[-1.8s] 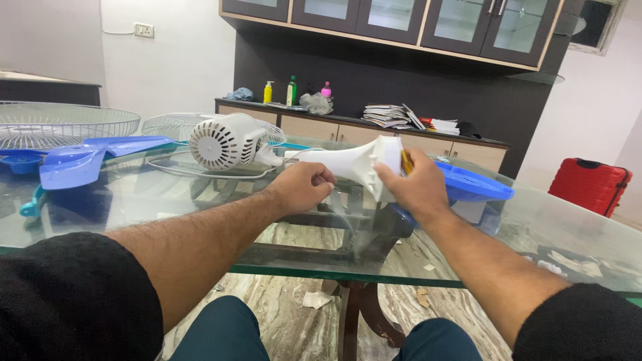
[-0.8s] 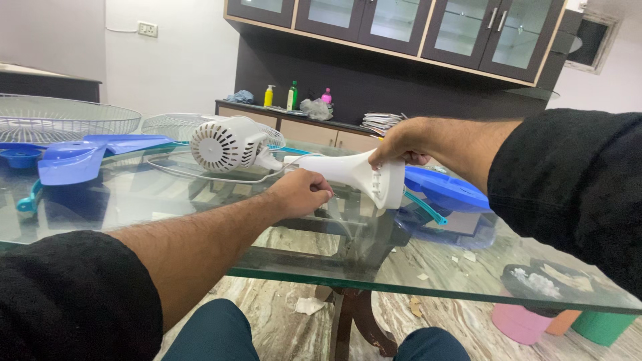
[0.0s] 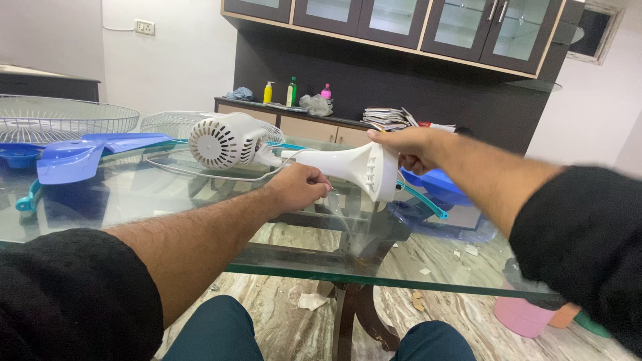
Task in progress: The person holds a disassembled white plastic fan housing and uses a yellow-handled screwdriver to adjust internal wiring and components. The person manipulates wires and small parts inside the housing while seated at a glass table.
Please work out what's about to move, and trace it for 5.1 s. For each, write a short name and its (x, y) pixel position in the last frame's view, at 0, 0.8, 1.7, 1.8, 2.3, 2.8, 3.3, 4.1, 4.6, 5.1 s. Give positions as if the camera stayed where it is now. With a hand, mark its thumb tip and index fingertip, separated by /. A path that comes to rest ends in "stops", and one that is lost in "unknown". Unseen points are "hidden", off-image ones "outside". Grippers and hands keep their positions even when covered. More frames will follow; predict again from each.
yellow-handled screwdriver: (385, 130) (380, 152) (385, 166) (383, 167) (383, 166) (384, 169) (382, 172) (381, 174) (355, 182) (413, 163)
left hand: (326, 189)/(325, 194) (326, 191)/(326, 194) (326, 191)/(326, 194) (326, 191)/(326, 193) (327, 191)/(327, 193) (327, 191)/(326, 195) (326, 192)/(326, 194) (326, 192)/(326, 195) (333, 184)/(326, 152) (349, 186)/(322, 163)
right hand: (368, 135)/(383, 162) (363, 169)/(389, 165) (364, 179)/(394, 170) (362, 178)/(395, 170) (364, 177)/(389, 172) (366, 186)/(389, 182) (361, 186)/(389, 183) (359, 184)/(386, 183) (337, 183)/(353, 186) (399, 152)/(390, 171)

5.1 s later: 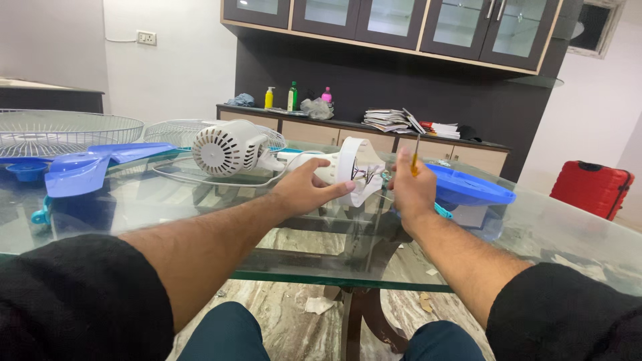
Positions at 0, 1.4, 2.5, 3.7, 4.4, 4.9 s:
white plastic fan housing with motor: (326, 165) (310, 159) (302, 140) (306, 146) (309, 154) (309, 156)
yellow-handled screwdriver: (414, 162) hidden (397, 205) stops
left hand: (351, 188)/(323, 166) (297, 171)/(286, 161) (268, 139)/(270, 139) (265, 131)/(268, 136) (280, 136)/(282, 142) (288, 135)/(287, 143)
right hand: (400, 153)/(392, 172) (378, 202)/(382, 195) (491, 187)/(494, 198) (373, 162)/(365, 165) (356, 170)/(348, 156) (328, 188)/(326, 173)

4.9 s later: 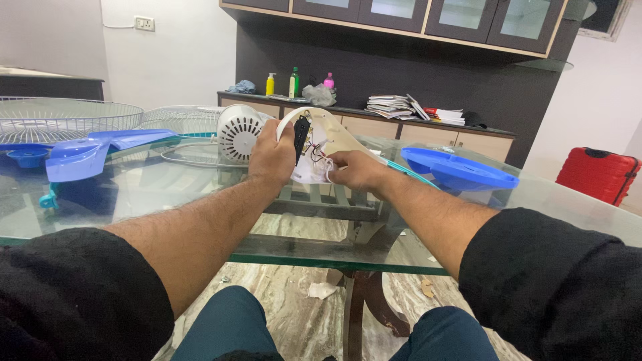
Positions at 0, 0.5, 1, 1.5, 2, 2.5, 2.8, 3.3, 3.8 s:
small white cylindrical capacitor: (329, 163) (343, 155) (345, 168) (346, 163) (351, 159) (340, 159) (339, 161) (340, 159) (343, 157)
left hand: (288, 124)/(287, 132) (282, 122)/(285, 135) (288, 123)/(280, 137) (319, 133)/(291, 92) (342, 165)/(338, 164) (324, 166)/(313, 157) (325, 171)/(316, 163) (324, 159)/(324, 159) (307, 136)/(286, 136)
right hand: (329, 178)/(326, 163) (335, 166)/(348, 141) (332, 174)/(345, 165) (332, 166)/(343, 158) (343, 165)/(340, 153) (341, 161)/(336, 158) (351, 150)/(340, 168) (341, 155)/(335, 166) (348, 152)/(340, 157)

